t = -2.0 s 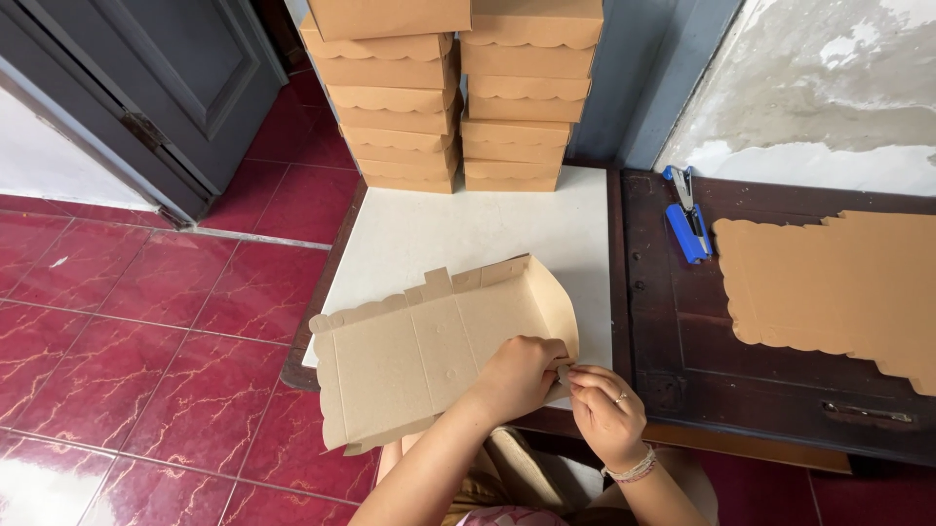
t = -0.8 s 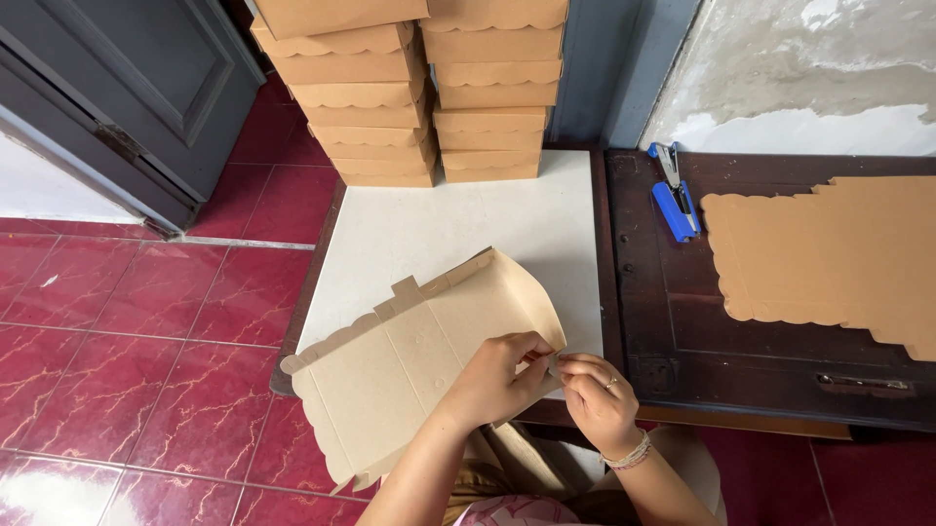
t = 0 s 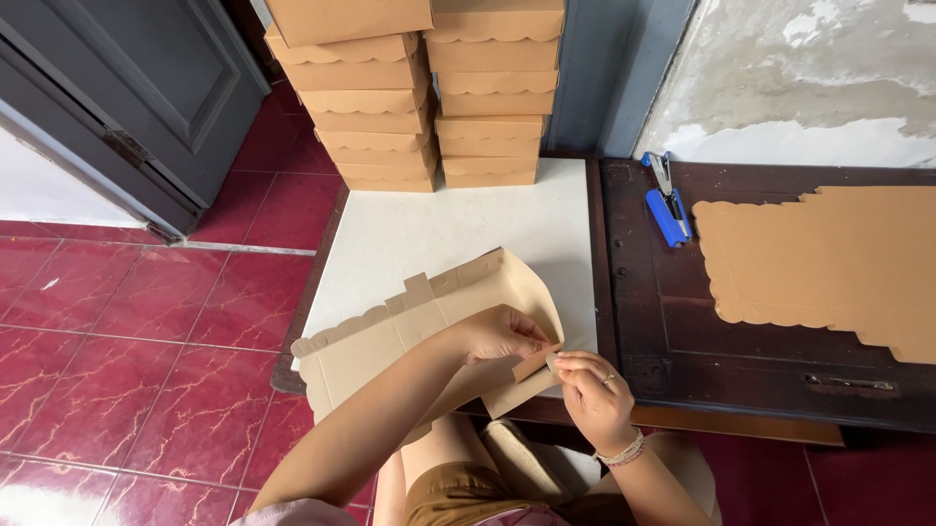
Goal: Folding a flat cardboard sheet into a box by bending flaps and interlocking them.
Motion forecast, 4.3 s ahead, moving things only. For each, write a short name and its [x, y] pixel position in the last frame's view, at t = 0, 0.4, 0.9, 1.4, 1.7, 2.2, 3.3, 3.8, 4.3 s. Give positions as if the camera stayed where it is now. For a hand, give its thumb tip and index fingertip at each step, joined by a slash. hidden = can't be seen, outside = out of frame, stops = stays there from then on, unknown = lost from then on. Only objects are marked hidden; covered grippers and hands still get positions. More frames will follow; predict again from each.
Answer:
left hand: [537, 347]/[547, 352] [554, 361]/[557, 348] [549, 356]/[554, 348] [545, 349]/[557, 350] [550, 354]/[555, 357] [546, 350]/[549, 355] [538, 359]/[543, 355] [544, 369]/[545, 361] [541, 370]/[543, 370]
right hand: [562, 365]/[562, 378] [564, 358]/[554, 360] [559, 361]/[553, 362] [557, 363]/[553, 364] [557, 364]/[553, 364] [558, 365]/[553, 367] [560, 354]/[553, 357] [551, 371]/[552, 370] [577, 367]/[546, 376]

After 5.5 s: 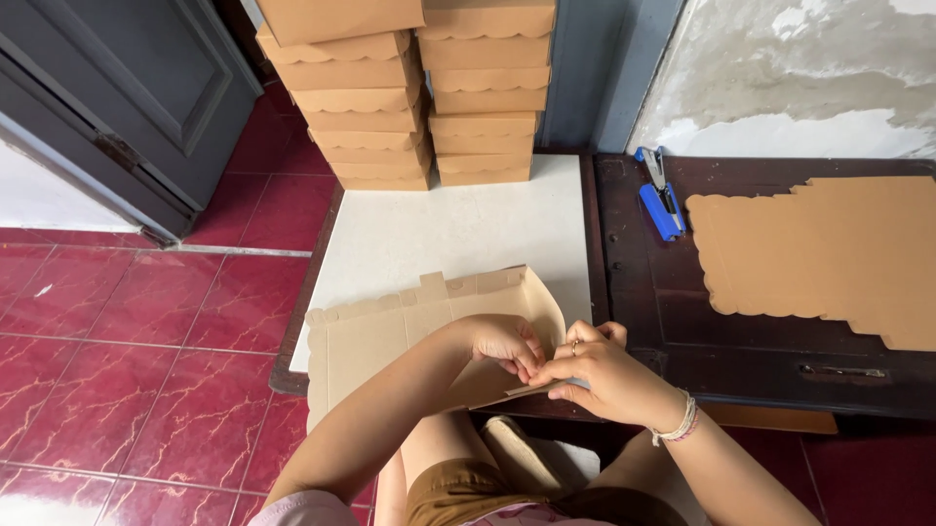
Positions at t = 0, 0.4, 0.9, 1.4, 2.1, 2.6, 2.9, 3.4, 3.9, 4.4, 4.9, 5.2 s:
partly folded brown cardboard box: [436, 346] [440, 341] [451, 335] [450, 338] [487, 329] [535, 317] [532, 304] [528, 296] [528, 289] [527, 290] [540, 298] [537, 293]
left hand: [544, 375]/[545, 371] [543, 373]/[548, 370] [552, 352]/[551, 365] [540, 380]/[538, 387] [485, 415]/[511, 427] [516, 432]/[508, 376] [520, 410]/[498, 361] [509, 394]/[492, 359] [507, 390]/[482, 356] [506, 381]/[487, 353] [467, 377]/[473, 369] [449, 311]/[474, 270]
right hand: [547, 399]/[541, 390] [557, 384]/[534, 382] [557, 382]/[560, 378] [562, 383]/[565, 382] [591, 394]/[599, 387] [598, 402]/[623, 402] [588, 396]/[622, 349] [602, 379]/[599, 377] [601, 382]/[598, 374] [595, 378]/[598, 383] [635, 385]/[679, 344] [617, 360]/[624, 334]

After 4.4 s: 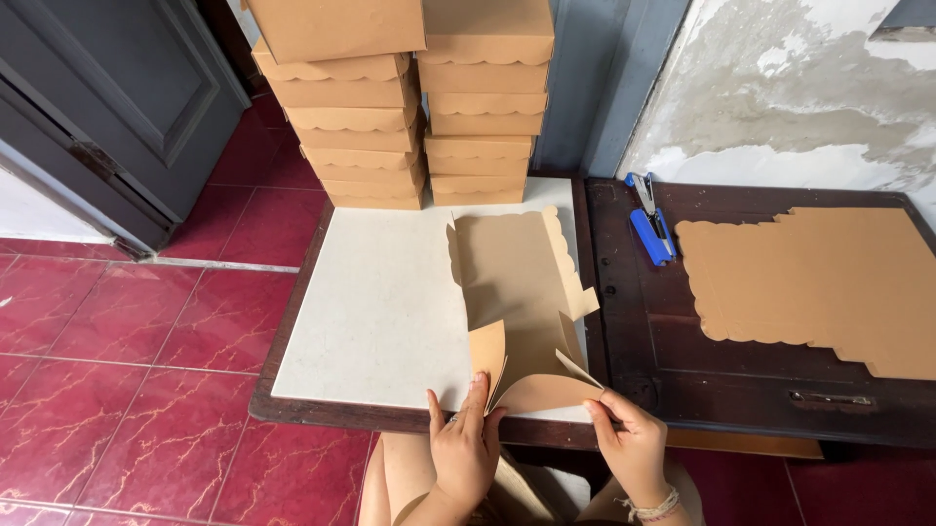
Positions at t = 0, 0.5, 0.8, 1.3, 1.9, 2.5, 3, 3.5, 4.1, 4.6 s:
partly folded brown cardboard box: [521, 313] [535, 321] [533, 317] [509, 362] [495, 346] [492, 340] [494, 341] stops
left hand: [500, 407]/[480, 377] [461, 403]/[466, 395] [441, 333]/[467, 292] [492, 415]/[486, 409] [490, 411]/[496, 401] [496, 392]/[515, 397] [522, 378]/[535, 395] [511, 401]/[524, 410] [491, 440]/[496, 416] [485, 424]/[493, 422]
right hand: [590, 403]/[593, 408] [633, 413]/[676, 371] [614, 387]/[620, 360] [639, 331]/[621, 326] [584, 399]/[565, 407] [556, 402]/[544, 411] [554, 397]/[548, 404] stops

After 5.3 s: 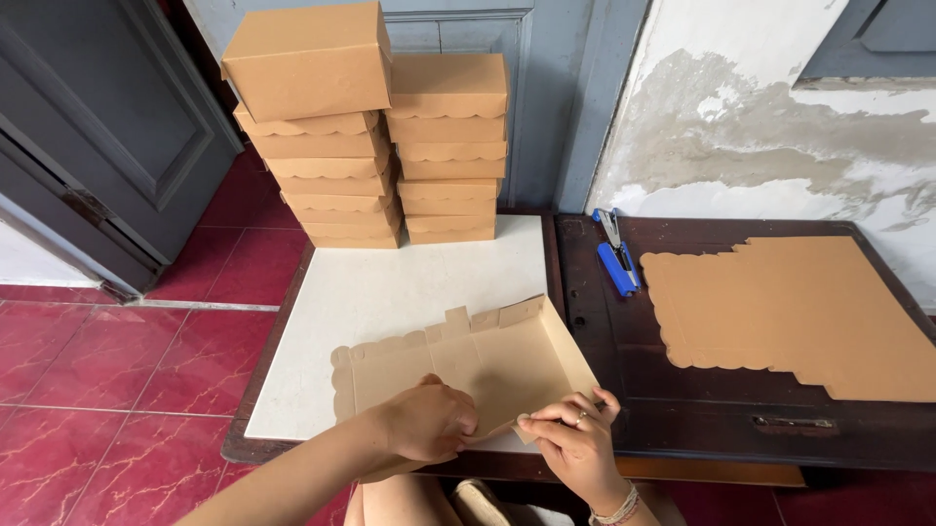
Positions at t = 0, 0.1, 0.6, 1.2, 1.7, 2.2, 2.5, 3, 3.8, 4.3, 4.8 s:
partly folded brown cardboard box: [468, 377] [467, 375] [465, 392] [511, 359] [471, 366] [466, 364] [471, 361] [476, 360] [476, 338] [489, 335] [489, 375]
left hand: [458, 446]/[456, 444] [460, 442]/[454, 444] [293, 476]/[308, 450] [422, 454]/[410, 428] [478, 436]/[477, 402] [475, 418]/[482, 422] [475, 410]/[478, 418] [473, 407]/[486, 405] [487, 394]/[503, 372] [452, 436]/[431, 351] [442, 380]/[449, 375]
right hand: [529, 417]/[520, 427] [530, 416]/[518, 431] [536, 424]/[535, 435] [565, 410]/[554, 396] [505, 432]/[496, 434] [533, 405]/[519, 411] [530, 400]/[527, 398] [535, 390]/[530, 405] [513, 401]/[517, 384] [525, 390]/[520, 397] [548, 406]/[538, 412]

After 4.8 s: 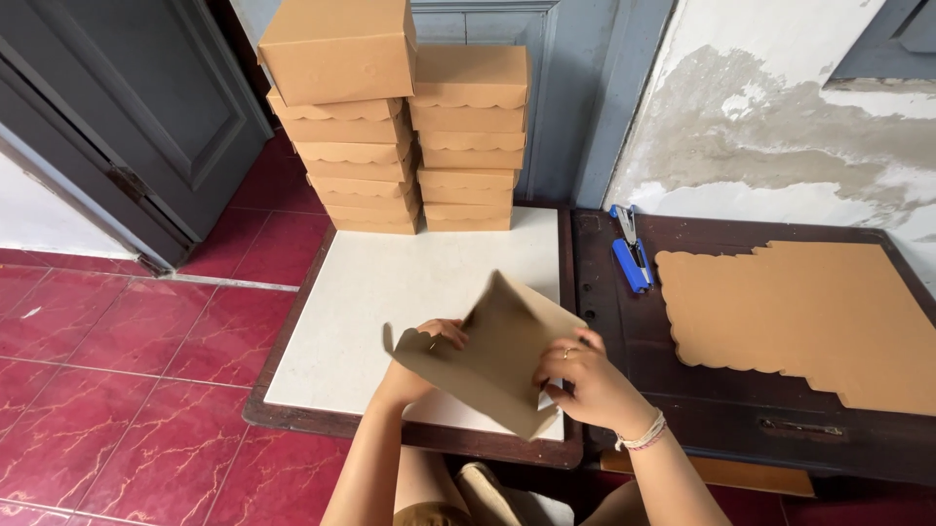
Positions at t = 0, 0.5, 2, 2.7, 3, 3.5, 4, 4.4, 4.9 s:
partly folded brown cardboard box: [494, 355] [511, 331] [511, 330] [509, 330] [507, 314] [501, 323] [500, 310] [498, 318] [496, 331]
left hand: [449, 357]/[456, 353] [471, 345]/[463, 339] [468, 363]/[464, 358] [470, 352]/[458, 345] [460, 328]/[441, 320] [451, 333]/[424, 309] [458, 340]/[433, 311] [458, 358]/[421, 335] [442, 352]/[433, 313]
right hand: [550, 389]/[539, 393] [552, 360]/[563, 354] [555, 370]/[569, 375] [546, 369]/[568, 379] [541, 365]/[557, 371] [534, 380]/[546, 383] [540, 364]/[549, 354] [522, 384]/[531, 378] [546, 385]/[528, 370]

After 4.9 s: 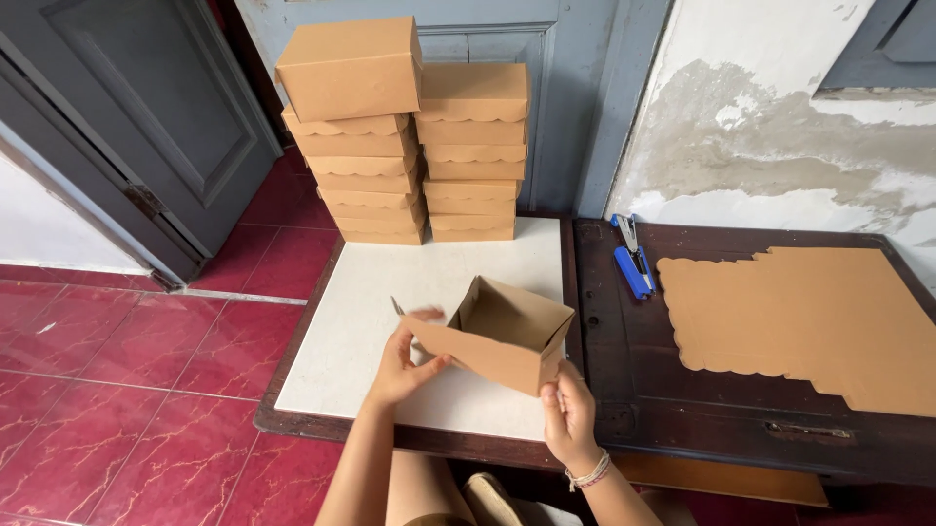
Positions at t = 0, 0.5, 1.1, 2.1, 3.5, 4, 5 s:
partly folded brown cardboard box: [500, 336] [502, 312] [508, 310] [519, 324] [497, 337] [513, 322] [495, 317]
left hand: [447, 357]/[438, 320] [480, 341]/[442, 319] [455, 340]/[417, 300] [481, 389]/[476, 343] [487, 358]/[501, 373] [458, 358]/[478, 375] [459, 369]/[454, 343]
right hand: [549, 387]/[532, 374] [546, 364]/[562, 363] [538, 377]/[559, 339] [571, 392]/[587, 327] [531, 361]/[516, 374] [539, 371]/[530, 375] [539, 375]/[572, 337]

